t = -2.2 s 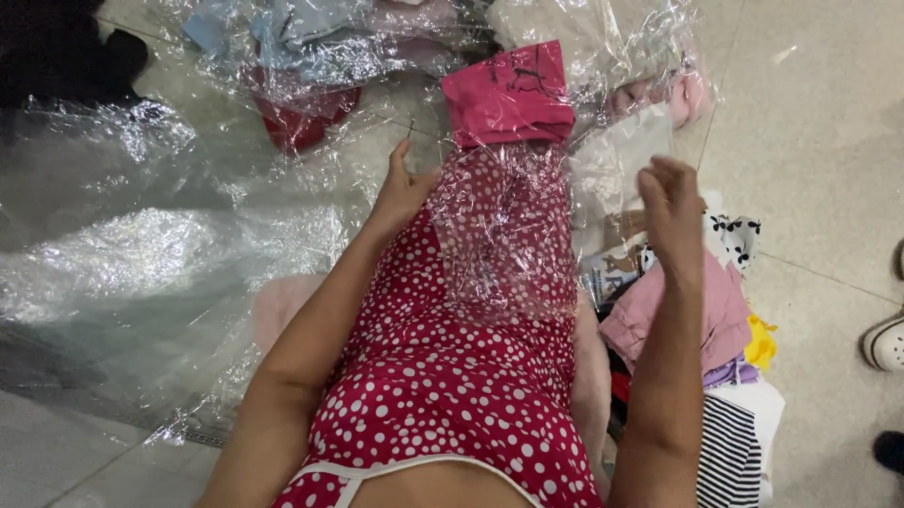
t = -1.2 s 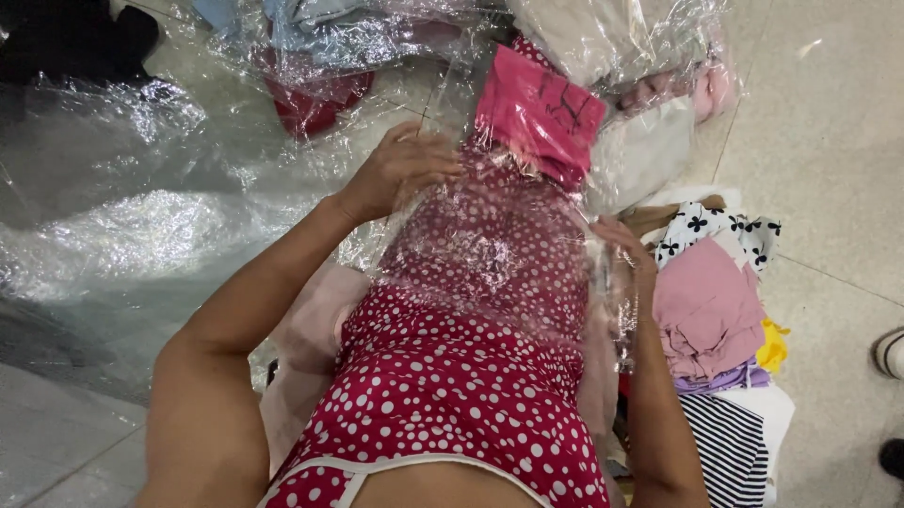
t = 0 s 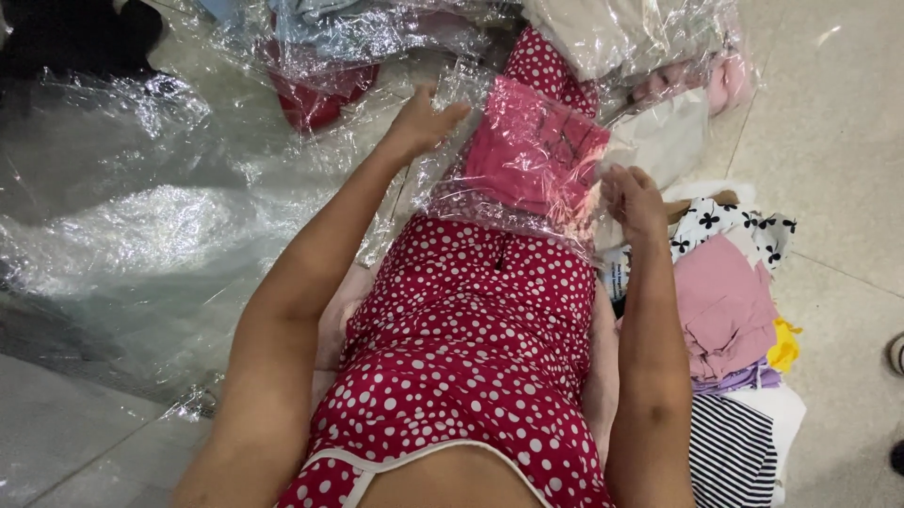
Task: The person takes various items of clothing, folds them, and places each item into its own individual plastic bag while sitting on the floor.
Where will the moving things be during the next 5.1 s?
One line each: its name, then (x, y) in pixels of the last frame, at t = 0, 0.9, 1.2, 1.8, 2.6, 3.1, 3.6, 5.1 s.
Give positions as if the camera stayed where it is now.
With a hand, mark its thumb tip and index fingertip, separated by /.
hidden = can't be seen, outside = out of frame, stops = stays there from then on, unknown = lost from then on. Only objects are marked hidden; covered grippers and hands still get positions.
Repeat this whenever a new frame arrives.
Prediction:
hot pink garment in clear plastic bag: (535, 151) (542, 144) (548, 141) (527, 201) (521, 201) (524, 203) (579, 23) outside
light pink shorts: (718, 306) (718, 306) (718, 306) (718, 306) (718, 306) (718, 306) (718, 306) (709, 286)
left hand: (468, 107)/(435, 81) (472, 85)/(463, 95) (473, 82)/(458, 71) (428, 183)/(435, 187) (457, 96)/(456, 104) (444, 167)/(440, 176) (474, 27)/(467, 55) (659, 271)/(669, 250)
right hand: (616, 168)/(630, 170) (623, 166)/(635, 166) (631, 162)/(626, 162) (613, 260)/(610, 252) (640, 155)/(626, 175) (604, 223)/(593, 219) (715, 75)/(718, 55) (644, 298)/(693, 248)

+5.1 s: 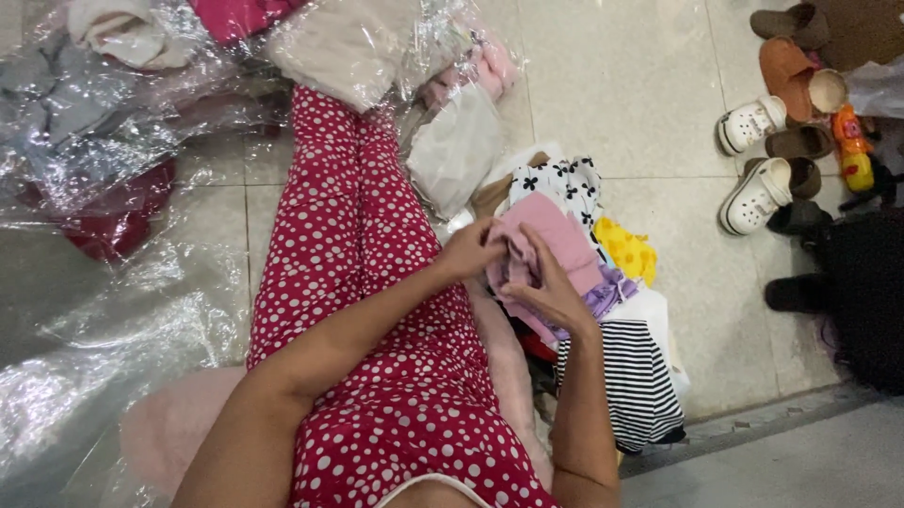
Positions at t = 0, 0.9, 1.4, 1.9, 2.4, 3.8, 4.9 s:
light pink shorts: (544, 254) (369, 193) (352, 200) (365, 212) (321, 219) (318, 241) (360, 209)
clear plastic bag: hidden hidden hidden hidden hidden outside (397, 202)
left hand: (505, 257)/(506, 235) (343, 211)/(295, 142) (319, 207)/(309, 155) (361, 210)/(354, 164) (215, 176)/(206, 155) (36, 312)/(37, 321) (233, 210)/(221, 213)
right hand: (495, 291)/(516, 228) (391, 205)/(389, 173) (392, 194)/(397, 174) (395, 196)/(402, 149) (308, 270)/(302, 217) (336, 253)/(330, 222) (497, 131)/(487, 131)

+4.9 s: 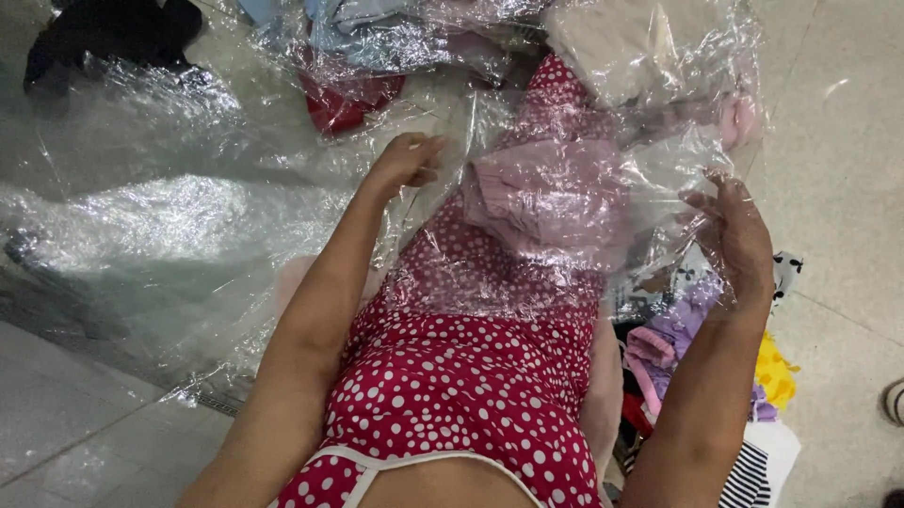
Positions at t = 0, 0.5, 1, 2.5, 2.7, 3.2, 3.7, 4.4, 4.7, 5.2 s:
light pink shorts: (545, 200) (545, 200) (545, 200) (545, 200) (545, 200) (555, 188) (589, 323) (595, 274) (596, 204) (596, 110)
clear plastic bag: (579, 198) (562, 174) (621, 143) (578, 133) (580, 141) (544, 120) (584, 115) (567, 117) (579, 142) (597, 125)
left hand: (439, 135)/(421, 132) (365, 116)/(367, 122) (189, 204)/(159, 191) (496, 186)/(485, 149) (531, 175)/(531, 176) (475, 93)/(498, 46) (559, 118)/(572, 84) (631, 203)/(635, 185) (624, 245)/(639, 229) (588, 230)/(653, 215)
right hand: (728, 179)/(707, 174) (725, 192)/(712, 177) (709, 192)/(707, 181) (526, 212)/(539, 180) (541, 218)/(538, 206) (515, 252)/(545, 172) (601, 342)/(577, 290) (631, 247)/(604, 242) (633, 214)/(615, 208) (624, 121)/(599, 105)

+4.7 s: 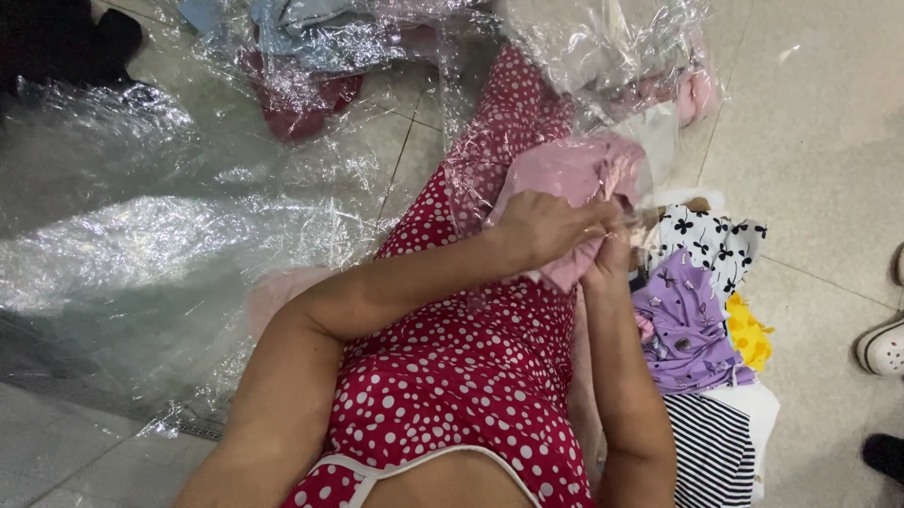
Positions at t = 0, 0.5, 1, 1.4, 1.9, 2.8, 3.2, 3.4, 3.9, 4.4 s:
light pink shorts: (568, 198) (557, 109) (557, 115) (542, 106) (542, 108) (521, 138) (514, 176) (515, 176) (502, 170) (503, 177)
clear plastic bag: (544, 141) (560, 124) (557, 132) (533, 145) (530, 155) (502, 205) (511, 176) (511, 169) (502, 163) (503, 174)
left hand: (597, 240)/(610, 222) (561, 229)/(622, 209) (513, 231)/(522, 233) (500, 237)/(484, 238) (468, 154)/(453, 173) (412, 199)/(449, 197) (431, 174)/(424, 205) (425, 166)/(420, 195) (415, 161)/(406, 132) (461, 135)/(444, 105)
right hand: (604, 205)/(586, 200) (585, 119)/(560, 104) (577, 139)/(562, 133) (536, 221)/(545, 185) (608, 195)/(615, 196) (575, 269)/(585, 242) (602, 239)/(591, 245) (605, 223)/(627, 218) (527, 174)/(527, 143) (574, 157)/(585, 142)

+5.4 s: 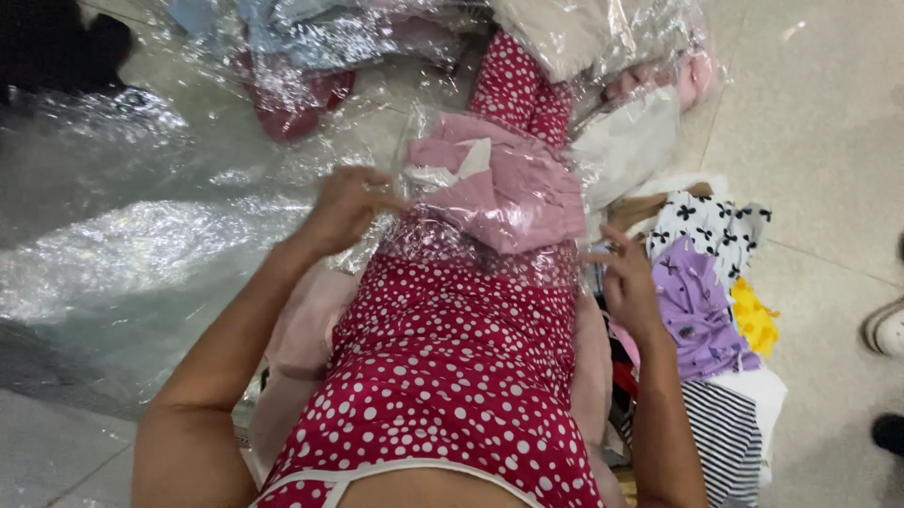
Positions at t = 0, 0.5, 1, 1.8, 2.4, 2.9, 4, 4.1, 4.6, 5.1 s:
light pink shorts: (497, 183) (496, 189) (499, 189) outside hidden hidden hidden hidden hidden hidden
clear plastic bag: (494, 195) (491, 201) (491, 201) outside hidden hidden hidden hidden hidden hidden
purple printed shorts with pink waistband: (692, 313) (692, 313) (692, 313) (692, 313) (692, 313) (702, 300) (607, 192) (590, 168) (560, 131) (564, 139)
left hand: (379, 201)/(402, 200) (415, 110)/(420, 128) (423, 166)/(421, 170) outside (590, 246)/(592, 223) (636, 330)/(644, 275) (571, 132)/(583, 115) (579, 109)/(582, 91) (583, 192)/(550, 61) (487, 131)/(493, 101)
right hand: (608, 266)/(581, 252) (597, 152)/(581, 171) (589, 192)/(567, 199) outside (580, 221)/(598, 193) (656, 295)/(663, 281) (675, 202)/(695, 207) (677, 172)/(688, 188) (596, 127)/(621, 87) (606, 161)/(602, 125)

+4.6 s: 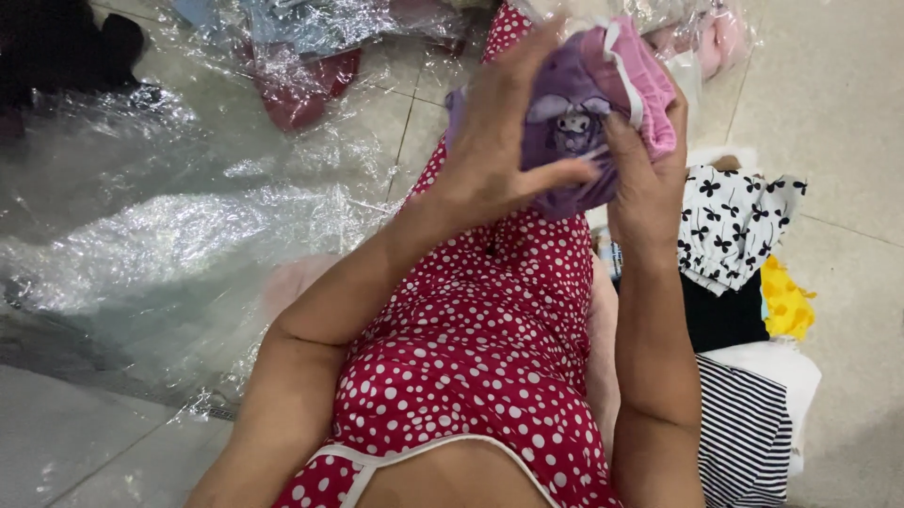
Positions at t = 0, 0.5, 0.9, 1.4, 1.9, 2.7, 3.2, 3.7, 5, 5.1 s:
purple printed shorts with pink waistband: (572, 120) (579, 126) (536, 150) (516, 147) (520, 152) (538, 144) stops
clear plastic bag: hidden hidden hidden hidden (266, 134) (544, 40) (574, 100) (568, 99) (567, 115) (569, 116)
left hand: (598, 185)/(558, 44) (496, 119)/(501, 87) (495, 178)/(511, 135) (377, 167)/(308, 131) (350, 142)/(355, 140) outside (449, 98)/(434, 105) (461, 101)/(440, 95) (464, 162)/(489, 154) (456, 161)/(478, 160)
right hand: (611, 114)/(640, 67) (624, 149)/(620, 108) (587, 172)/(611, 133) (499, 182)/(504, 154) (503, 190)/(504, 164) (500, 126)/(487, 124) (695, 66)/(694, 64) (467, 237)/(484, 155) (499, 178)/(502, 144) (509, 169)/(503, 149)

